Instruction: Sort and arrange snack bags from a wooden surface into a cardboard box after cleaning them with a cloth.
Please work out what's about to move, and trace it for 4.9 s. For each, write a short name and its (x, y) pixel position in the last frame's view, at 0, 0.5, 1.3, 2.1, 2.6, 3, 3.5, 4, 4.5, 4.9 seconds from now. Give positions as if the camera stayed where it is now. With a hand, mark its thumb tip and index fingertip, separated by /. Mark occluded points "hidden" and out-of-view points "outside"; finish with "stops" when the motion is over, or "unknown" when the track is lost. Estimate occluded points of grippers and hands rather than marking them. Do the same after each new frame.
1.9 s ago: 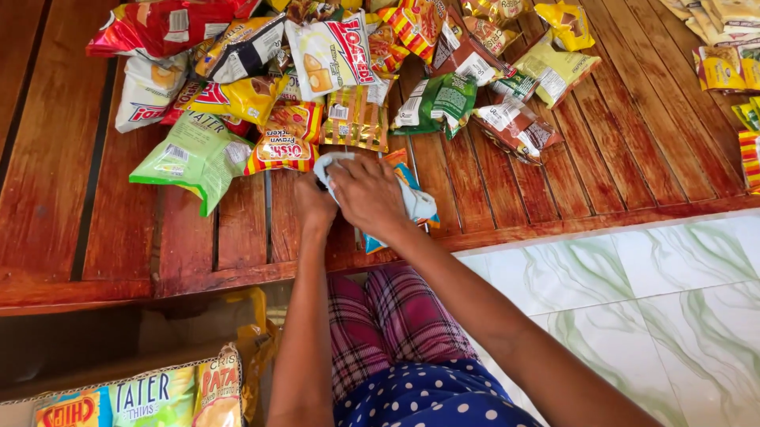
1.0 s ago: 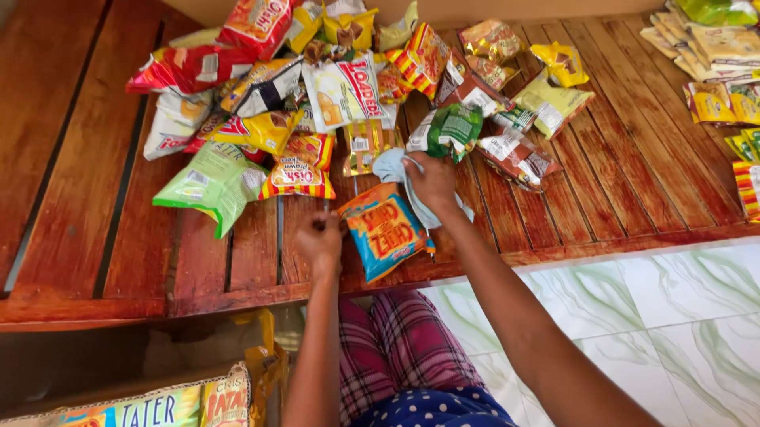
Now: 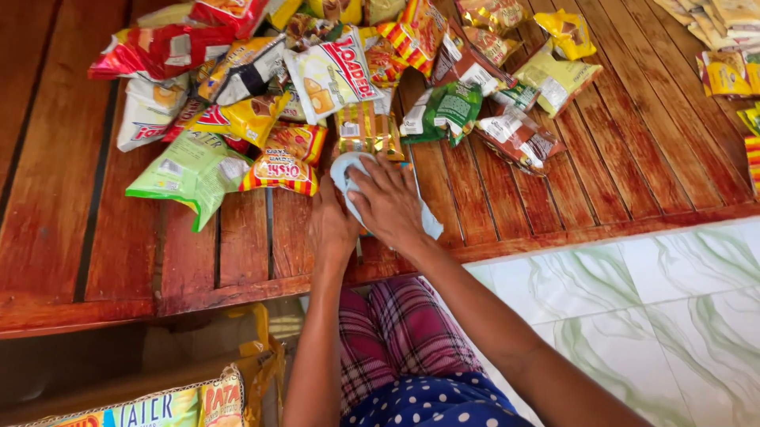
light blue cloth: (374, 192) (394, 188) (350, 208) (395, 196) (429, 195) (369, 219) (395, 198) (428, 195) (439, 176) (431, 151)
blue and orange Cheez on Chips bag: (382, 202) (375, 203) (388, 198) (372, 210) (377, 210) (396, 202) (372, 211) (367, 187) (385, 173) (386, 191)
left hand: (354, 197)/(324, 173) (352, 189)/(326, 173) (334, 206)/(333, 203) (339, 204)/(334, 207) (338, 206)/(334, 209) (337, 214)/(338, 211) (342, 209)/(344, 211) (332, 186)/(335, 184) (394, 224)/(389, 212) (353, 192)/(337, 179)
right hand: (354, 195)/(353, 172) (385, 168)/(385, 151) (327, 214)/(321, 194) (390, 172)/(390, 163) (426, 161)/(431, 157) (338, 218)/(335, 196) (380, 175)/(383, 161) (419, 175)/(425, 166) (448, 159)/(451, 153) (448, 136)/(440, 130)

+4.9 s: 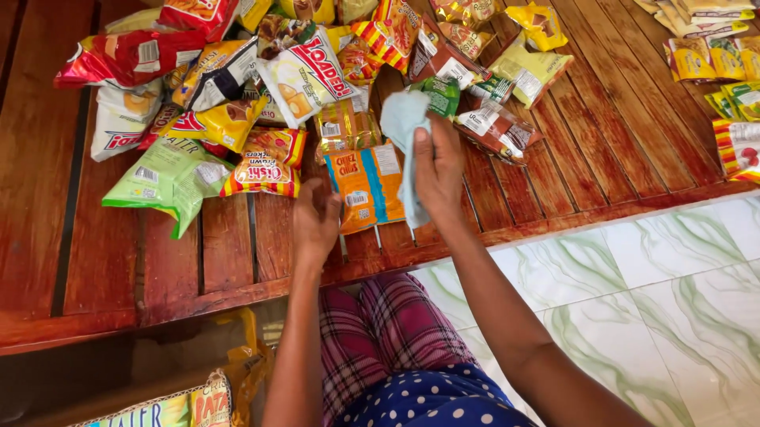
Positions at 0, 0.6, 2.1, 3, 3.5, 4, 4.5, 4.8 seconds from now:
light blue cloth: (407, 145) (371, 183) (363, 186) (419, 167) (379, 138) (384, 64) (327, 205) (341, 191)
blue and orange Cheez on Chips bag: (367, 187) (360, 205) (387, 189) (376, 191) (374, 194) (367, 204) (384, 205) (381, 206)
left hand: (334, 191)/(317, 179) (348, 201)/(326, 185) (344, 194)/(329, 193) (349, 202)/(334, 208) (344, 208)/(336, 203) (330, 222)/(308, 206) (336, 219)/(328, 201) (343, 220)/(333, 202)
right hand: (423, 129)/(415, 123) (349, 173)/(349, 160) (343, 188)/(339, 173) (412, 154)/(412, 146) (390, 124)/(390, 97) (435, 58)/(432, 30) (330, 224)/(326, 200) (357, 199)/(350, 184)

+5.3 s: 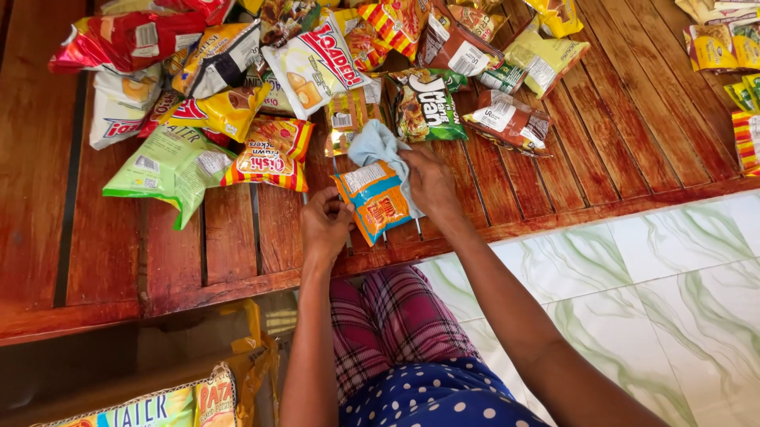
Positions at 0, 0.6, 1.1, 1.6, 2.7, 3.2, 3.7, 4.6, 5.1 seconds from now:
light blue cloth: (384, 154) (429, 69) (391, 146) (375, 161) (389, 97) (396, 105) stops
blue and orange Cheez on Chips bag: (378, 199) (364, 137) (372, 191) (371, 200) (390, 215) (380, 202) (376, 199) (375, 204) (374, 212)
left hand: (352, 206)/(344, 190) (327, 185)/(329, 169) (354, 192)/(346, 178) (346, 185)/(326, 159) (340, 178)/(328, 180) (351, 173)/(344, 172) (370, 181)/(367, 167) (349, 175)/(360, 169) (364, 184)/(361, 175)
right hand: (416, 165)/(402, 150) (464, 77)/(457, 59) (404, 144)/(402, 132) (373, 166)/(373, 155) (393, 129)/(397, 101) (399, 162)/(395, 145) (383, 177)/(380, 165) (405, 155)/(389, 168) (380, 177)/(382, 176)

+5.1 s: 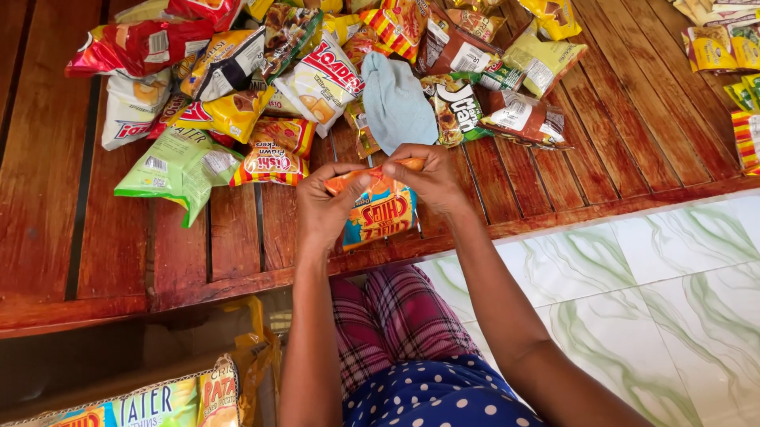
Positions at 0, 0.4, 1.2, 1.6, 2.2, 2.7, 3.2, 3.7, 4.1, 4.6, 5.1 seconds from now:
blue and orange Cheez on Chips bag: (378, 205) (357, 173) (374, 177) (370, 180) (374, 184) (351, 149) (368, 172) (374, 185) (376, 186) (348, 150) (374, 175)
left hand: (368, 178)/(365, 170) (310, 163)/(311, 160) (321, 157)/(344, 157) (305, 162)/(336, 152) (305, 176)/(334, 174) (272, 184)/(296, 156) (343, 143)/(329, 121) (357, 153)/(357, 147) (343, 153)/(349, 158) (287, 153)/(303, 151) (335, 154)/(327, 121)
right hand: (384, 172)/(385, 171) (396, 167)/(389, 146) (423, 139)/(408, 144) (427, 138)/(423, 157) (426, 137)/(425, 152) (432, 139)/(408, 127) (415, 130)/(411, 129) (401, 143)/(400, 148) (414, 134)/(406, 158) (434, 139)/(404, 125) (405, 145)/(402, 136)

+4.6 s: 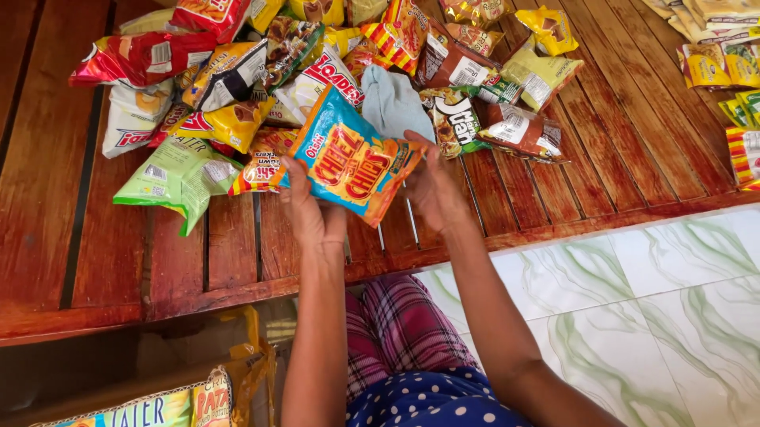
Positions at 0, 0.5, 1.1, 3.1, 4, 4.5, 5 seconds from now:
blue and orange Cheez on Chips bag: (350, 158) (376, 183) (353, 180) outside outside outside outside
left hand: (290, 161)/(306, 159) (338, 162)/(330, 130) (291, 154)/(310, 146) unknown
right hand: (434, 148)/(405, 134) (406, 153)/(403, 144) (382, 140)/(370, 137) outside outside outside outside

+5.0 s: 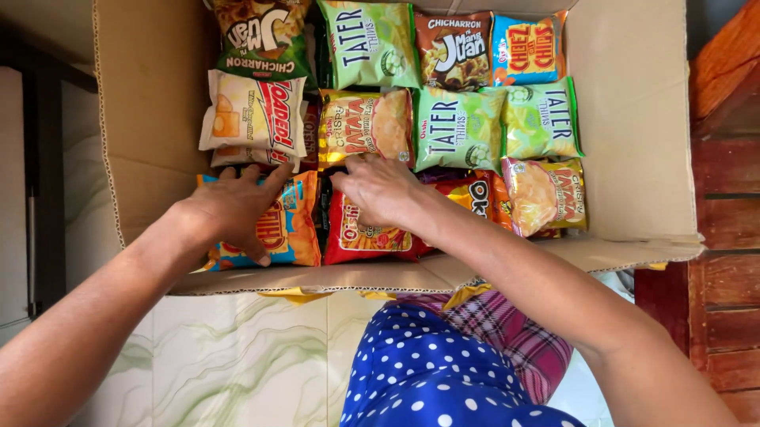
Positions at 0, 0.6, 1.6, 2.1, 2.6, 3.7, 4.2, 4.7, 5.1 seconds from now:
blue and orange Cheez on Chips bag: (264, 219) (322, 233) hidden hidden hidden hidden hidden hidden hidden
left hand: (257, 270)/(287, 161) (467, 84)/outside outside outside outside outside outside outside outside
right hand: (368, 221)/(350, 191) (497, 92)/(509, 32) outside outside outside outside outside outside outside

